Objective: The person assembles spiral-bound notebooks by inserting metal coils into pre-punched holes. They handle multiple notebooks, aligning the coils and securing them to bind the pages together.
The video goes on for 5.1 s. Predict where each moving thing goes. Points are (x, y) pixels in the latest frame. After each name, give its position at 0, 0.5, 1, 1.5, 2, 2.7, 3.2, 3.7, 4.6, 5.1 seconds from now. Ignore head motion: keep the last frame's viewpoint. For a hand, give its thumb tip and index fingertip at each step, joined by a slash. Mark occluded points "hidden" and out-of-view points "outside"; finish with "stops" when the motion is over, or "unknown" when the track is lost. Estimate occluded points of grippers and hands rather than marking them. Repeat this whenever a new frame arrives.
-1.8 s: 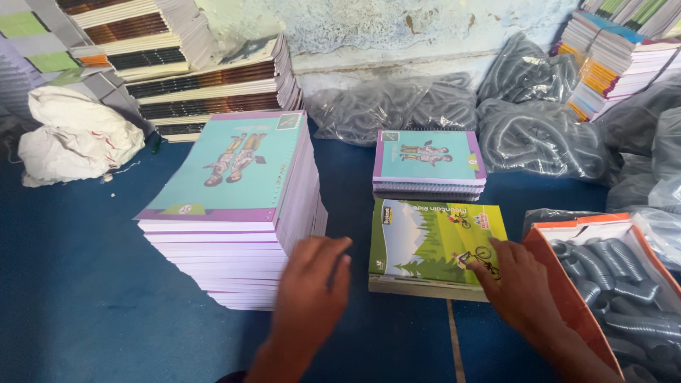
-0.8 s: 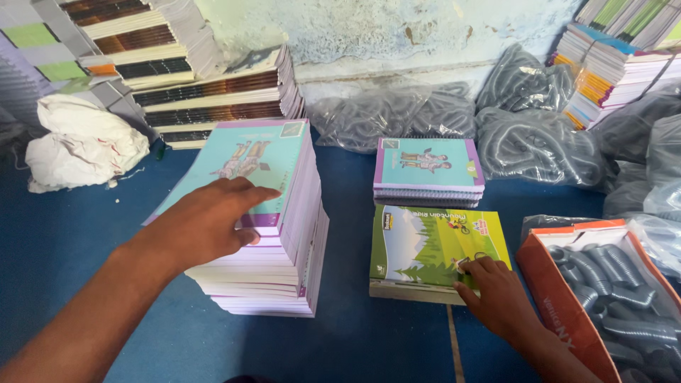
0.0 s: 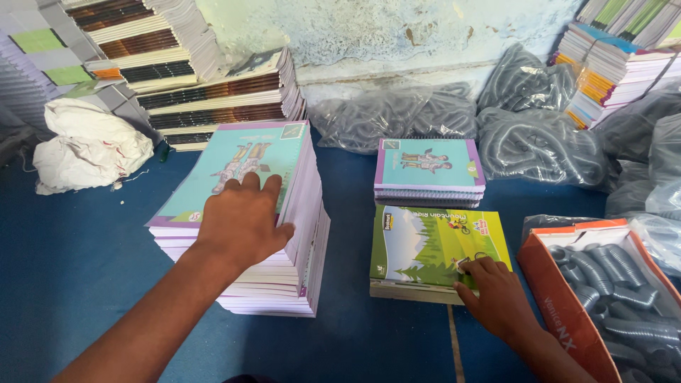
unbound teal and purple notebook: (242, 170) (242, 170) (242, 170) (242, 170) (242, 170) (232, 171) (229, 171) (222, 175) (218, 174) (217, 172)
left hand: (287, 229)/(272, 185) (284, 219)/(266, 186) (283, 240)/(275, 181) (242, 232)/(286, 191) (237, 232)/(282, 188) (237, 233)/(270, 178) (239, 230)/(265, 179) (239, 230)/(266, 178) (241, 228)/(273, 179) (236, 222)/(248, 214)
right hand: (457, 285)/(464, 268) (456, 285)/(464, 269) (457, 286)/(463, 270) (457, 286)/(463, 269) (456, 286)/(463, 269) (443, 264)/(451, 249) (296, 245)/(299, 205) (279, 242)/(281, 203) (283, 247)/(279, 234) (283, 247)/(279, 232)

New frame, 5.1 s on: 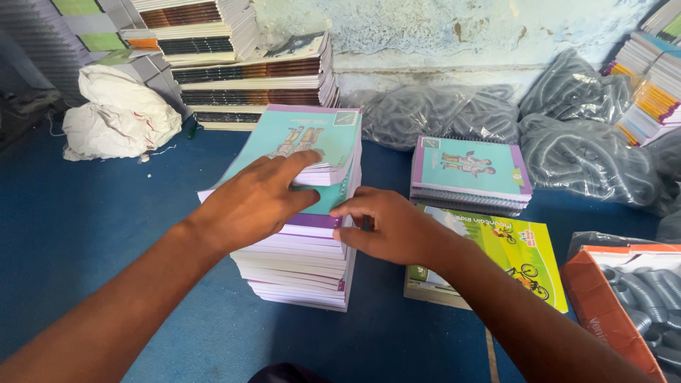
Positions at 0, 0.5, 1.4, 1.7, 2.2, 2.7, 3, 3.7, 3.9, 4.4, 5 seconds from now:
unbound teal and purple notebook: (293, 152) (296, 154) (298, 156) (300, 154) (293, 153) (351, 150) (451, 152) (524, 252) (512, 225) (514, 227) (515, 230)
left hand: (295, 205)/(308, 199) (285, 200)/(299, 186) (309, 226)/(328, 237) (279, 192)/(308, 210) (282, 191)/(279, 185) (319, 191)/(312, 187) (390, 184)/(384, 176) (451, 257)/(449, 237) (446, 236)/(445, 211) (446, 230)/(438, 202) (442, 226)/(443, 212)
right hand: (340, 236)/(334, 220) (333, 181)/(350, 205) (332, 184)/(349, 200) (331, 178)/(349, 195) (326, 174)/(340, 201) (500, 168)/(459, 208) (576, 171)/(517, 205) (574, 243)/(564, 245) (568, 236)/(563, 227) (579, 247)/(573, 233) (583, 249)/(578, 235)

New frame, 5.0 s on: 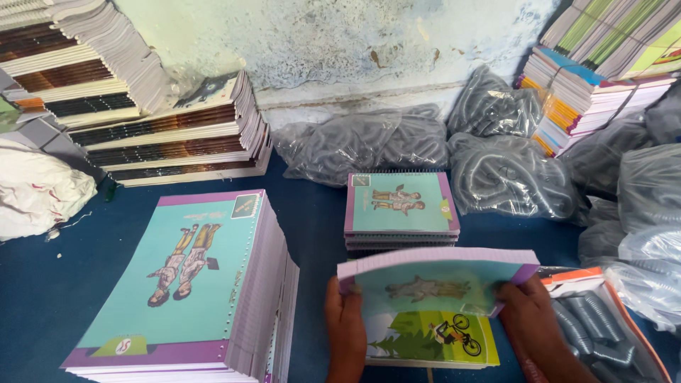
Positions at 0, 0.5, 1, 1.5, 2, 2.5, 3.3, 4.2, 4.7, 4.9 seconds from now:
unbound teal and purple notebook: (431, 285) (431, 284) (427, 285) (424, 286) (425, 289) (440, 259) (469, 269) (443, 274) (430, 313) (425, 313)
left hand: (358, 292)/(360, 273) (356, 284)/(361, 279) (354, 287)/(358, 279) (356, 283)/(360, 283) (359, 286)/(359, 275) (400, 276)/(392, 259) (416, 275)/(406, 267) (420, 306)/(405, 298) (428, 344)/(419, 339) (427, 346)/(422, 343)
right hand: (500, 290)/(495, 274) (493, 288)/(488, 270) (490, 290)/(485, 272) (434, 267)/(423, 210) (411, 281)/(410, 254) (465, 242)/(461, 238) (493, 275)/(486, 269) (461, 255)/(458, 230) (424, 283)/(409, 253) (419, 284)/(401, 250)

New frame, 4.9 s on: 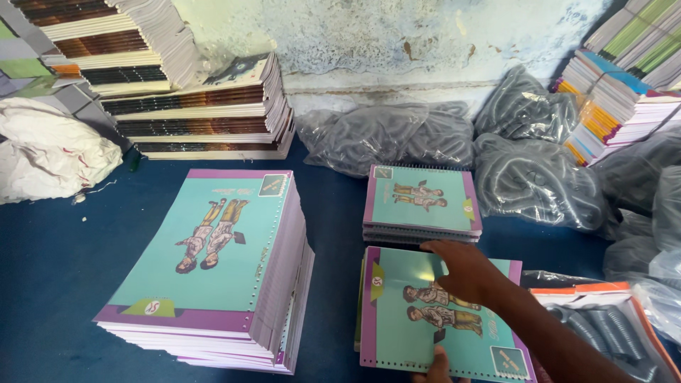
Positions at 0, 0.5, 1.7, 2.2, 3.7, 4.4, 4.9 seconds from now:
left hand: (436, 345)/(432, 342) (434, 348)/(433, 346) (427, 374)/(426, 374) outside outside outside outside
right hand: (439, 281)/(422, 246) (436, 286)/(416, 242) (559, 303)/(561, 277) outside/(594, 366) outside outside outside

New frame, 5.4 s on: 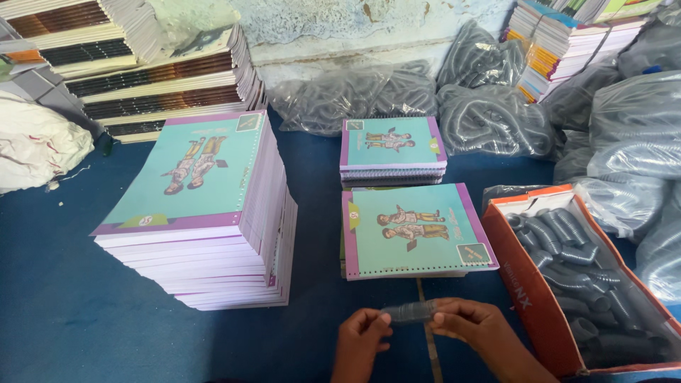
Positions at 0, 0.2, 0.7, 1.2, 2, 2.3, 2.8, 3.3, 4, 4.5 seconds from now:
gray spiral binding coil: (409, 313) (407, 318) (411, 319) (413, 316) (411, 319) (401, 318) (399, 295) (403, 282) (390, 289) (386, 299)
left hand: (387, 312)/(388, 319) (394, 314)/(396, 322) (391, 322)/(389, 318) (395, 321)/(397, 310) (395, 319)/(399, 318) (379, 320)/(376, 322) (315, 309)/(309, 316) (277, 314)/(264, 318) (213, 325)/(199, 331) (296, 317)/(284, 321)
right hand: (439, 311)/(432, 316) (434, 321)/(429, 329) (433, 320)/(428, 325) (432, 323)/(426, 327) (430, 323)/(418, 323) (432, 315)/(425, 321) (492, 278)/(485, 287) (543, 249)/(538, 252) (575, 254)/(565, 259) (485, 273)/(479, 279)

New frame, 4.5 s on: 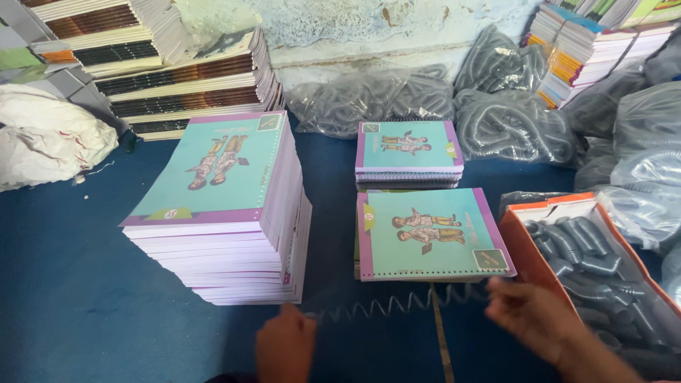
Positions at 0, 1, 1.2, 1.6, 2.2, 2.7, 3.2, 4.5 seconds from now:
gray spiral binding coil: (399, 304) (412, 327) (414, 322) (419, 321) (423, 324) (420, 322) (416, 321) (415, 329)
left hand: (309, 317)/(296, 321) (394, 335)/(387, 341) (396, 334)/(392, 338) (403, 331)/(400, 337) (408, 328)/(403, 333) (412, 329)/(412, 324) (412, 332)/(399, 313) (398, 330)/(398, 328)
right hand: (500, 282)/(494, 288) (415, 365)/(408, 356) (415, 354)/(407, 344) (418, 349)/(416, 339) (415, 349)/(409, 333) (419, 338)/(421, 333) (429, 330)/(432, 331) (428, 329)/(426, 338)

